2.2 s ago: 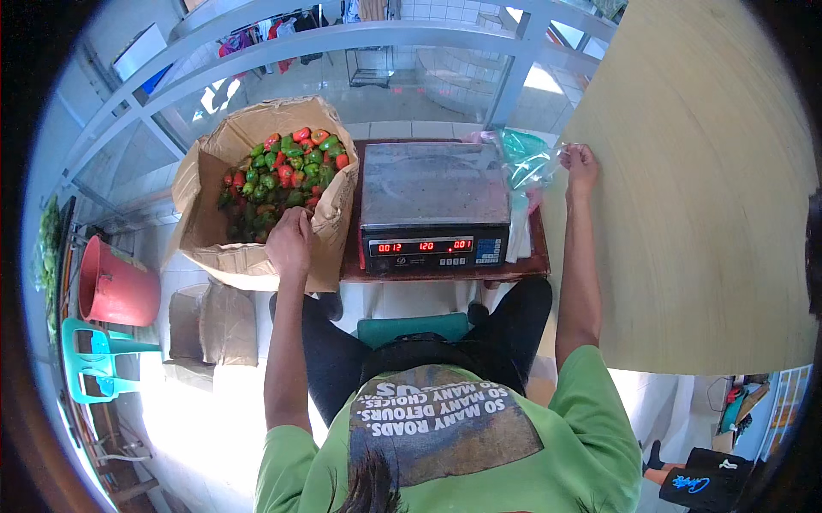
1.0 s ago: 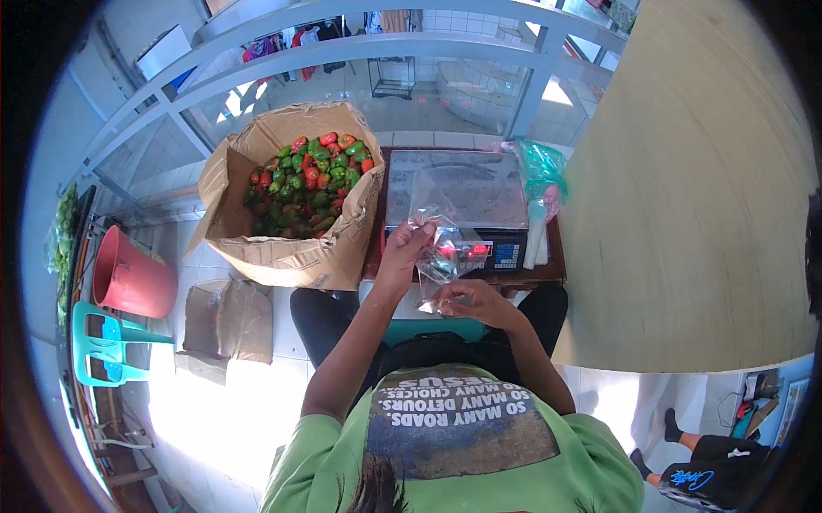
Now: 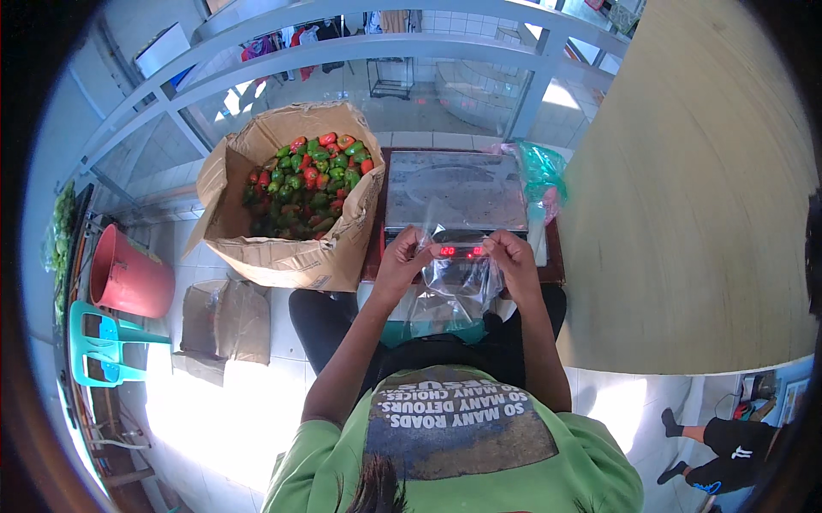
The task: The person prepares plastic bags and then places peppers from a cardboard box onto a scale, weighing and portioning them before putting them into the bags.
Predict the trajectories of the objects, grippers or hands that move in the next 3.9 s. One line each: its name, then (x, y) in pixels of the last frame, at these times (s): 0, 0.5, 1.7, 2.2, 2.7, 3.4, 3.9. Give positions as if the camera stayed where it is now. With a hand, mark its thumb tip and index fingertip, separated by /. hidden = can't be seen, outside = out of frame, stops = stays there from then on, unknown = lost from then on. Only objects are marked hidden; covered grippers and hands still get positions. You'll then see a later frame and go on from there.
left hand: (437, 250)/(436, 240) (437, 245)/(436, 249) (429, 242)/(427, 243) (425, 236)/(415, 246) (421, 252)/(424, 247) (401, 240)/(397, 257) (403, 239)/(397, 259)
right hand: (487, 242)/(485, 248) (476, 257)/(480, 257) (483, 258)/(490, 263) (487, 253)/(499, 263) (514, 256)/(514, 260) (507, 243)/(504, 255) (509, 242)/(506, 258)

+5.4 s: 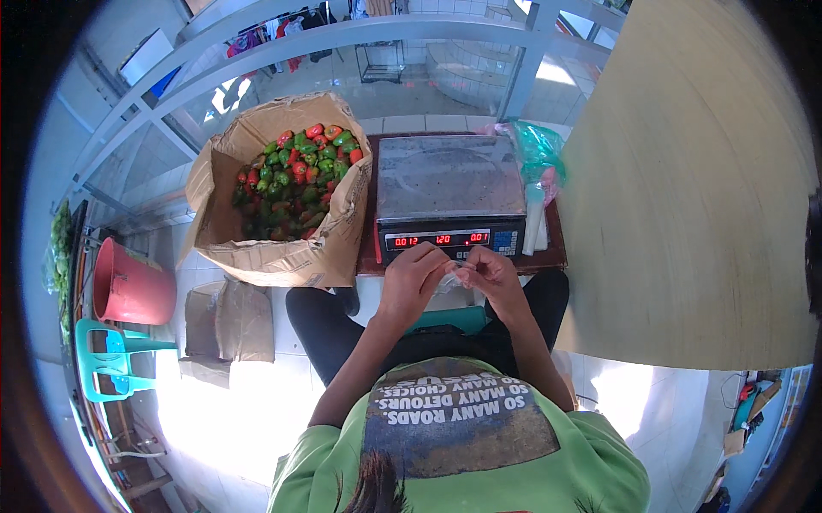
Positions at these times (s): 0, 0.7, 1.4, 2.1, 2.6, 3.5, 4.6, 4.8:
clear plastic bag: (452, 280) (444, 310) (455, 290) (456, 278) (464, 284) (448, 287) (478, 275) (465, 279)
left hand: (448, 268)/(444, 262) (439, 256)/(441, 271) (421, 247)/(429, 260) (425, 248)/(442, 251) (431, 256)/(446, 261) (404, 253)/(423, 264) (313, 171)/(310, 161) (325, 215)/(317, 199)
right hand: (462, 272)/(467, 275) (457, 285)/(453, 288) (464, 283)/(452, 273) (472, 269)/(461, 270) (507, 256)/(495, 261) (473, 284)/(462, 286) (522, 276)/(513, 281) (507, 280)/(499, 283)

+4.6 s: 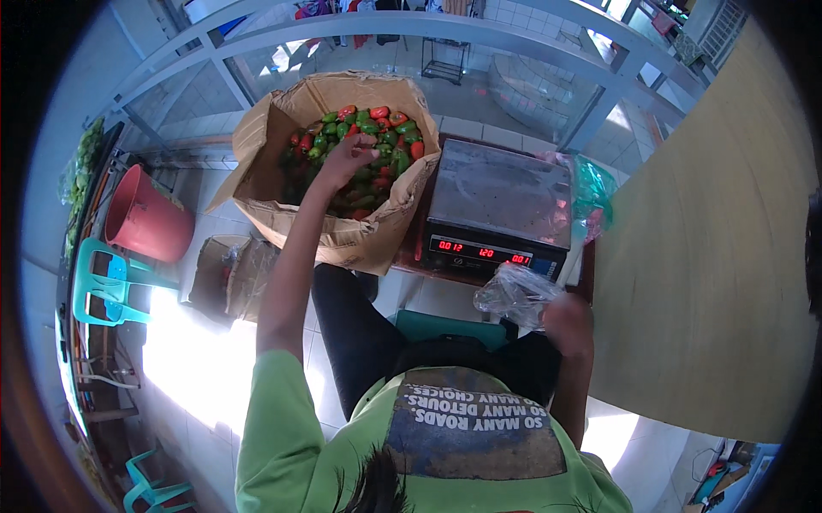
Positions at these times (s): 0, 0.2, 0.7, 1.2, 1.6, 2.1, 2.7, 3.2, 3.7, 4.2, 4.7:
clear plastic bag: (516, 295) (503, 296) (508, 290) (508, 286) (516, 291) (519, 297) (530, 293) stops
green and orange pepper: hidden hidden hidden hidden hidden hidden (491, 173) (497, 187) (501, 199) (505, 209) (505, 209)
yellowish green pepper: hidden hidden hidden hidden hidden hidden (514, 148) (521, 203) stops
left hand: (376, 152)/(374, 141) (371, 198)/(365, 180) (391, 203)/(382, 197) (371, 216)/(366, 215) (358, 209)/(357, 208) (356, 166)/(354, 163) (509, 158)/(506, 150) (508, 210)/(516, 185) (529, 212)/(540, 189) (514, 191)/(506, 166) (518, 195)/(498, 161)
right hand: (557, 306)/(546, 309) (543, 307)/(533, 308) (546, 304)/(535, 307) (545, 297)/(534, 298) (548, 303)/(539, 304) (551, 312)/(543, 310) (560, 309)/(551, 308) stops

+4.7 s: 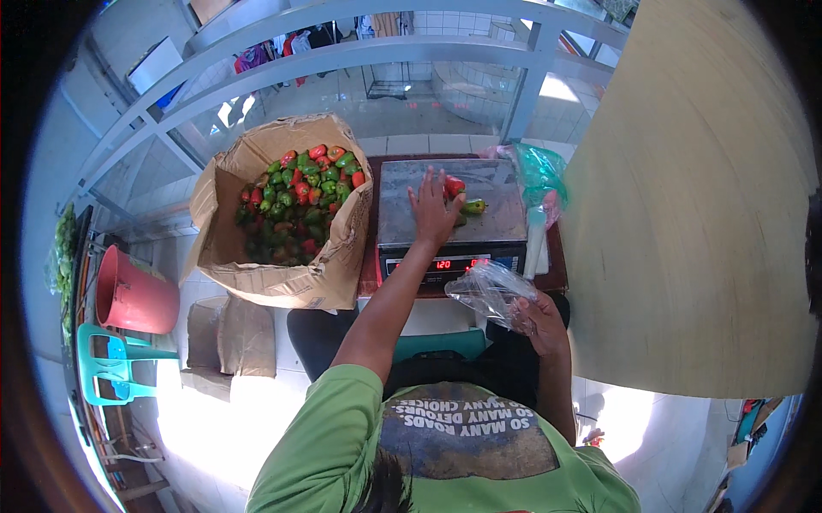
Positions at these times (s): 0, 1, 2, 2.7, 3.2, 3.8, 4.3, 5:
clear plastic bag: (492, 294) (530, 277) (521, 281) (518, 281) (506, 283) (512, 282) (521, 281) (525, 281)
orange-yellow pepper: hidden hidden hidden hidden hidden (286, 204) (422, 181) (451, 196)
small green pepper: hidden hidden hidden hidden hidden (277, 218) (410, 173) (443, 171)
left hand: (466, 199)/(439, 170) (431, 192)/(416, 161) (298, 254)/(296, 257) (303, 253)/(301, 257) (295, 256)/(293, 255) (279, 201)/(279, 196) (422, 191)/(419, 163) (451, 195)/(455, 171)
right hand: (523, 297)/(515, 301) (559, 288)/(554, 287) (553, 288)/(548, 289) (546, 287)/(541, 287) (538, 288)/(534, 291) (541, 288)/(537, 293) (551, 288)/(544, 290) (555, 292)/(550, 293)

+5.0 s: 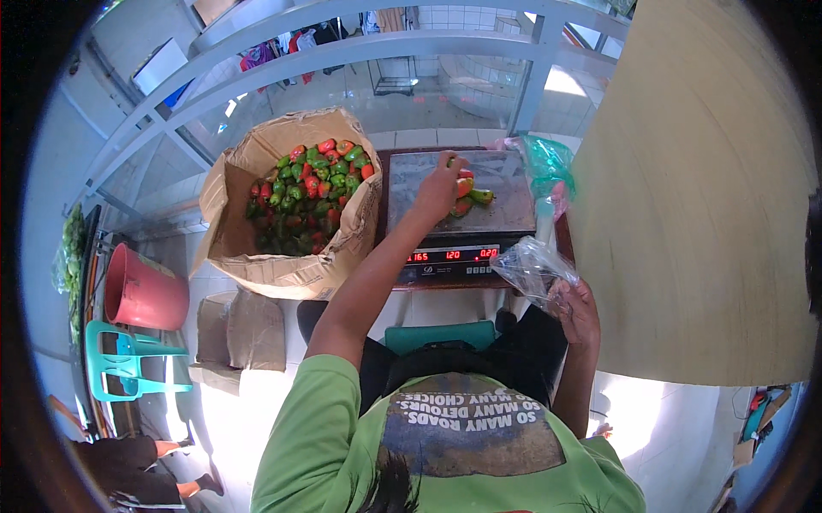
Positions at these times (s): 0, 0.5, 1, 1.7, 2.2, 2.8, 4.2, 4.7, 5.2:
clear plastic bag: (534, 271) (547, 265) (502, 273) (435, 292) (428, 274) (443, 253) (467, 258) (487, 277) (440, 274)
green and orange pepper: (460, 206) (460, 206) (460, 206) (460, 206) (460, 206) (468, 208) (483, 282) hidden hidden
yellowish green pepper: (480, 196) (480, 196) (480, 196) (480, 196) hidden hidden (504, 280) hidden hidden
small green pepper: (451, 163) (380, 171) hidden hidden hidden hidden hidden hidden hidden
left hand: (459, 186)/(463, 163) (376, 153)/(371, 155) (329, 182)/(314, 173) (418, 285)/(414, 274) (404, 268)/(397, 264) (420, 244)/(412, 241) (463, 284)/(461, 271) (485, 292)/(479, 286) (431, 265)/(433, 269)
right hand: (564, 282)/(559, 283) (576, 277)/(571, 273) (531, 283)/(524, 286) (453, 275)/(443, 249) (454, 215)/(460, 178) (466, 206)/(470, 180) (502, 254)/(492, 252) (502, 264)/(492, 261) (447, 277)/(446, 275)

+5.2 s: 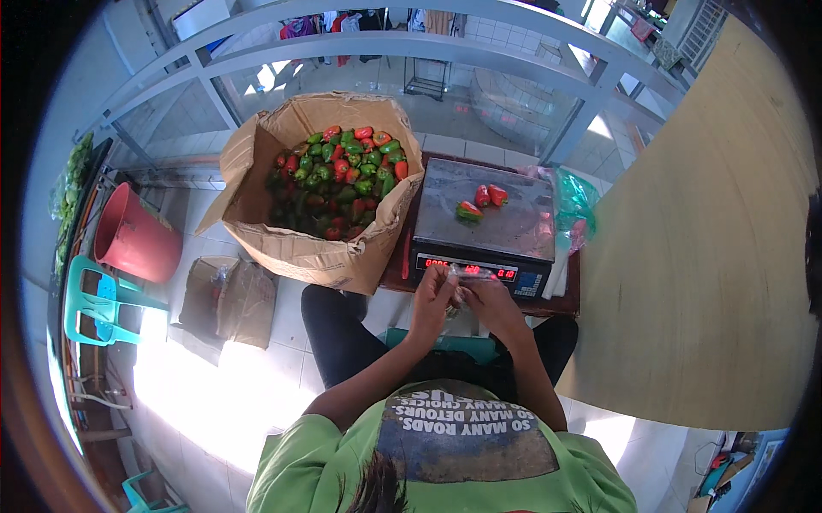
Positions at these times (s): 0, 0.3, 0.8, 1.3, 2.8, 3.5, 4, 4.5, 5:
clear plastic bag: (460, 285) (460, 269) (461, 259) (449, 276) (462, 285) (450, 294) (480, 285) (482, 279) (486, 287)
red pepper: (497, 195) (497, 195) (497, 195) (497, 195) (465, 285) hidden hidden hidden hidden
left hand: (454, 274)/(455, 278) (441, 257)/(442, 260) (434, 242)/(431, 248) (422, 244)/(419, 254) (459, 271)/(461, 265) (422, 243)/(423, 242) (472, 236)/(470, 231) (494, 261)/(496, 250) (526, 262)/(535, 251)
right hand: (465, 289)/(463, 286) (461, 283)/(459, 278) (459, 285)/(454, 269) (482, 209)/(497, 190) (457, 293)/(447, 277) (476, 286)/(491, 283) (488, 256)/(491, 236) (507, 246)/(518, 206) (468, 281)/(468, 267)

